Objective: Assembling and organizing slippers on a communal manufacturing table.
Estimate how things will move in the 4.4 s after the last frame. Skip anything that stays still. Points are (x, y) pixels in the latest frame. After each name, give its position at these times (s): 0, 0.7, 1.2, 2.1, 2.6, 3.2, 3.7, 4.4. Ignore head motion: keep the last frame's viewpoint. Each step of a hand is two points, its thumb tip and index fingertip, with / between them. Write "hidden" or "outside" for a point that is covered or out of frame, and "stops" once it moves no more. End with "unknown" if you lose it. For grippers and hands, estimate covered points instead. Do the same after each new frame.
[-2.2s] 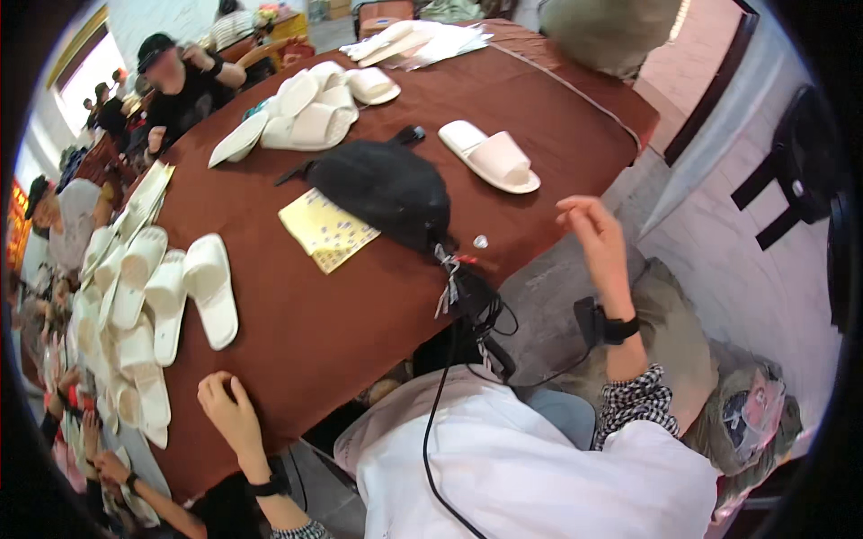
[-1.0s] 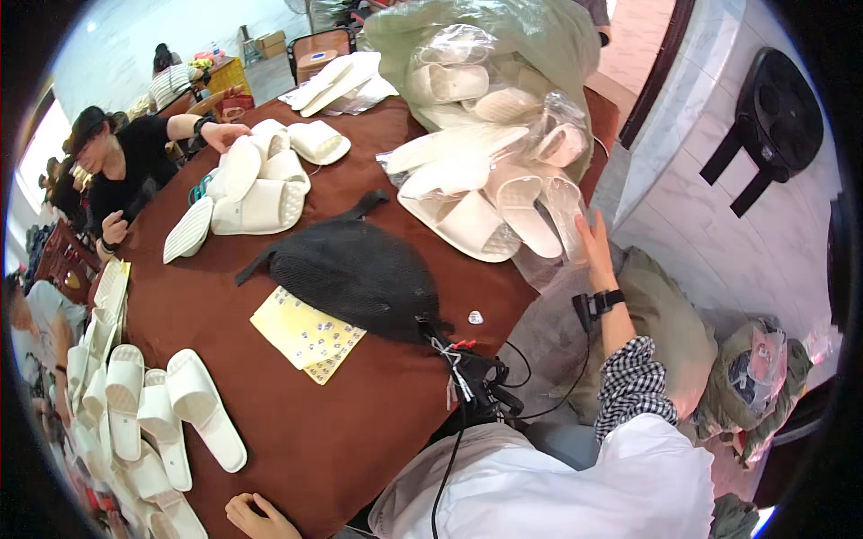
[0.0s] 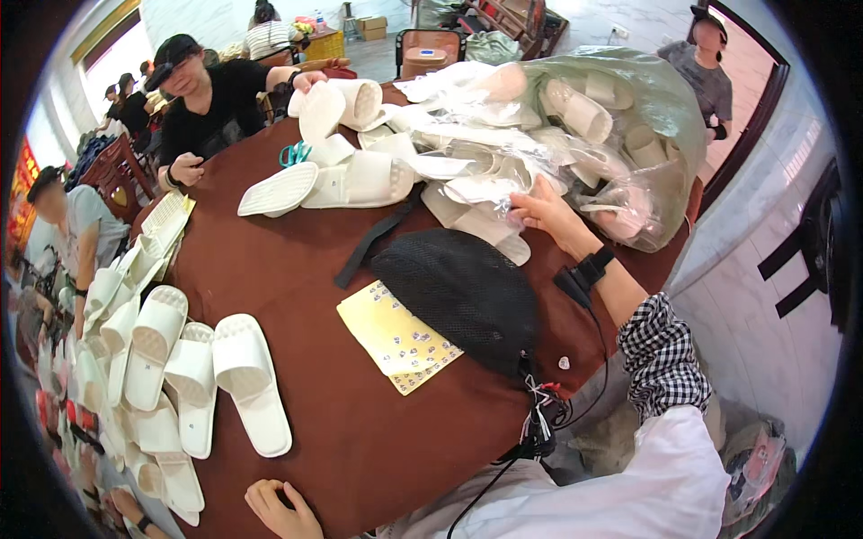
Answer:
pair of cream slippers in clear plastic bag: (483, 183) (436, 169) stops
pair of pale pink slippers in clear plastic bag: hidden hidden hidden (591, 209) (583, 219) (575, 221) (526, 199) (509, 173)
left hand: (287, 485)/(280, 485) (288, 479)/(282, 482) (277, 423)/(272, 423) (280, 409)/(277, 410) stops
right hand: (511, 196)/(523, 175) (519, 214)/(505, 206) (513, 232)/(499, 224) (498, 282)/(485, 274) (605, 233)/(626, 214) (598, 248)/(624, 199) (564, 207)/(578, 178) (562, 151)/(571, 154)

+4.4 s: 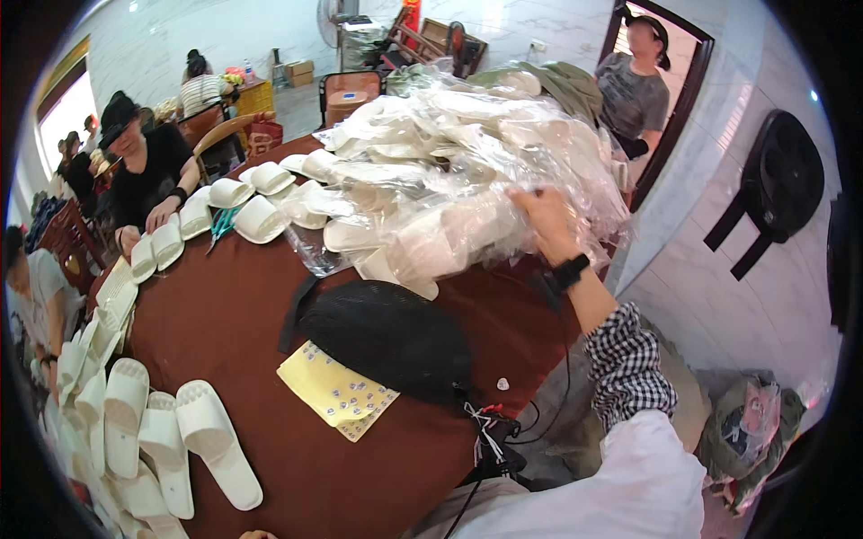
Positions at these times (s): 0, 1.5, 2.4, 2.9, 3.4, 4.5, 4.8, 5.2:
pair of pale pink slippers in clear plastic bag: hidden (500, 168) (489, 119) (489, 119) (489, 119) (489, 119) hidden hidden
pair of pale slippers in clear plastic bag: hidden hidden (587, 189) (581, 181) (561, 150) (497, 164) (465, 204) (465, 204)
left hand: (270, 536)/(264, 535) outside (267, 534)/(263, 532) (268, 536)/(262, 534) (267, 534)/(262, 533) (279, 526)/(272, 525) (284, 525)/(275, 523) (289, 527)/(276, 523)
right hand: (510, 197)/(519, 197) (558, 208)/(558, 177) (611, 209)/(617, 206) (587, 201)/(610, 193) (550, 161)/(579, 148) (535, 160)/(537, 144) (519, 159)/(512, 143) (434, 345)/(407, 333)

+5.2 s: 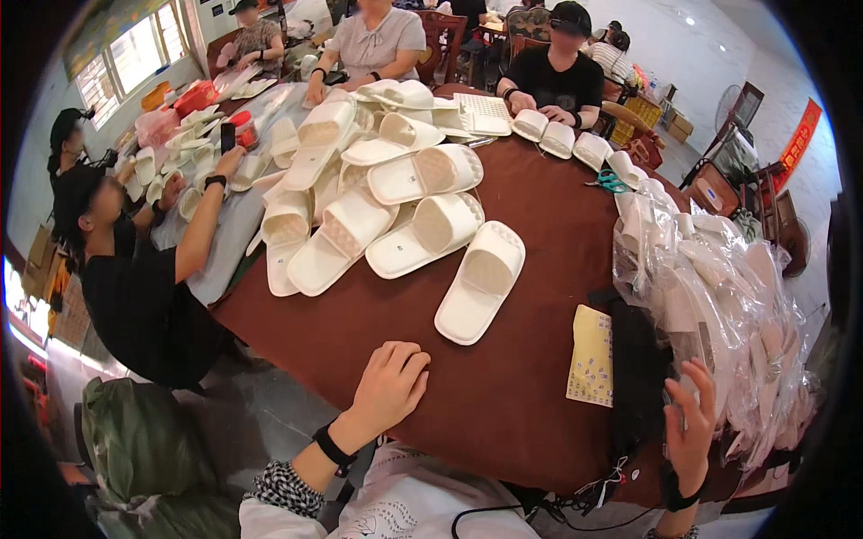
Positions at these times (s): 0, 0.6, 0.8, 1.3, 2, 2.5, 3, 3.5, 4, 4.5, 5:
left hand: (422, 375)/(425, 362) (424, 369)/(426, 360) (422, 367)/(425, 358) (420, 366)/(424, 357) (410, 360)/(416, 358) (413, 362)/(418, 359) (417, 353)/(419, 352) (407, 347)/(409, 343) (405, 373)/(400, 349) (644, 335)/(616, 301) (541, 295)/(542, 298)
right hand: (672, 406)/(675, 385) (650, 451)/(650, 435) (646, 457)/(647, 442) (643, 462)/(642, 449) (637, 449)/(634, 435) (615, 458)/(611, 447) (562, 480)/(561, 465) (522, 490)/(538, 448) (514, 495)/(526, 454) (528, 499)/(526, 460) (522, 487)/(527, 460)

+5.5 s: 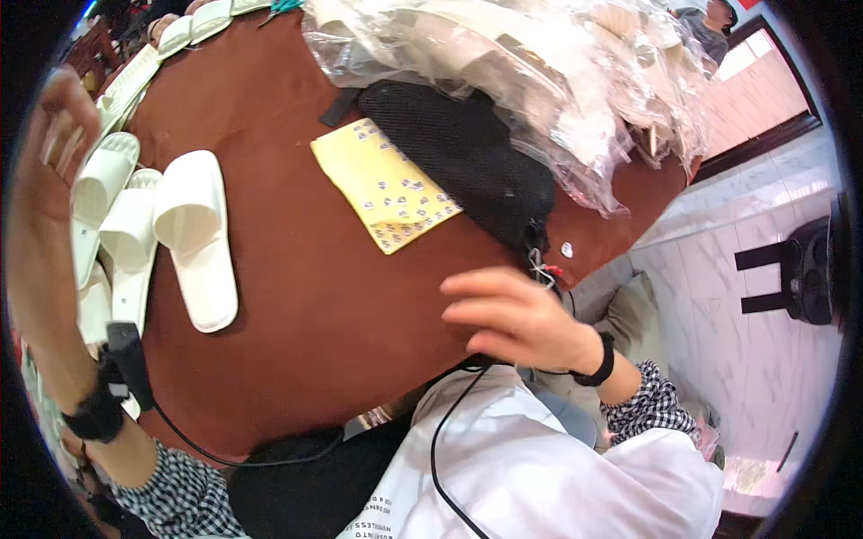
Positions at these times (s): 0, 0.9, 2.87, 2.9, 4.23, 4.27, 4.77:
right hand: (473, 343)/(458, 312) (480, 210)/(458, 171) (632, 254)/(640, 228) (633, 256)/(641, 227) (690, 313)/(694, 297) (691, 320)/(694, 305) (637, 306)/(632, 293)

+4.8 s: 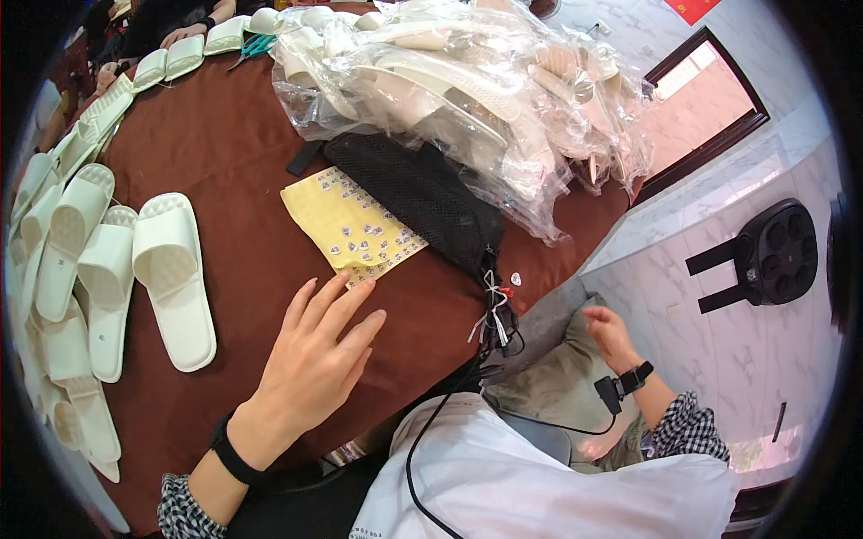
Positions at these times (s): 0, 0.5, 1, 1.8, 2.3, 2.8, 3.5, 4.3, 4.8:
blue-gray chair: (540, 442) (540, 442) (535, 447) (532, 454) (530, 458) (531, 458) (542, 467) (534, 446) (534, 446)
left hand: (359, 347)/(381, 316) (362, 364)/(381, 330) (351, 402)/(377, 349) (343, 397)/(371, 337) (320, 425)/(339, 335) (322, 426)/(342, 338) (334, 437)/(344, 344) (331, 445)/(351, 346) (346, 430)/(364, 357)
right hand: (590, 325)/(584, 313) (590, 421)/(594, 421) (543, 463)/(554, 468) (538, 453)/(553, 460) (533, 449)/(548, 454) (536, 448)/(551, 453) (543, 454)/(557, 453) (574, 430)/(580, 426) (457, 416)/(462, 409)

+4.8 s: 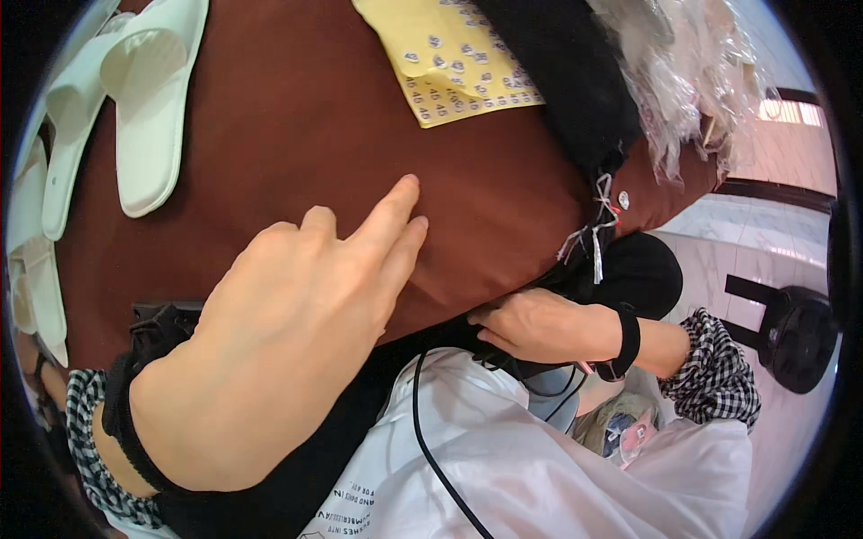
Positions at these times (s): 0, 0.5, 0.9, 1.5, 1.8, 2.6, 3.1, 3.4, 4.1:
left hand: (346, 333)/(405, 231) (350, 329)/(392, 225) (317, 353)/(362, 237) (310, 319)/(370, 217) (317, 320)/(365, 219) (339, 329)/(444, 214) (337, 321)/(431, 208) (318, 311)/(410, 199) unknown
right hand: (485, 336)/(493, 328) (573, 293)/(567, 286) (515, 294)/(503, 288) (445, 264)/(433, 259) (468, 279)/(456, 274) (489, 292)/(478, 286) (481, 297)/(470, 291) (493, 291)/(482, 286) (543, 271)/(535, 271)

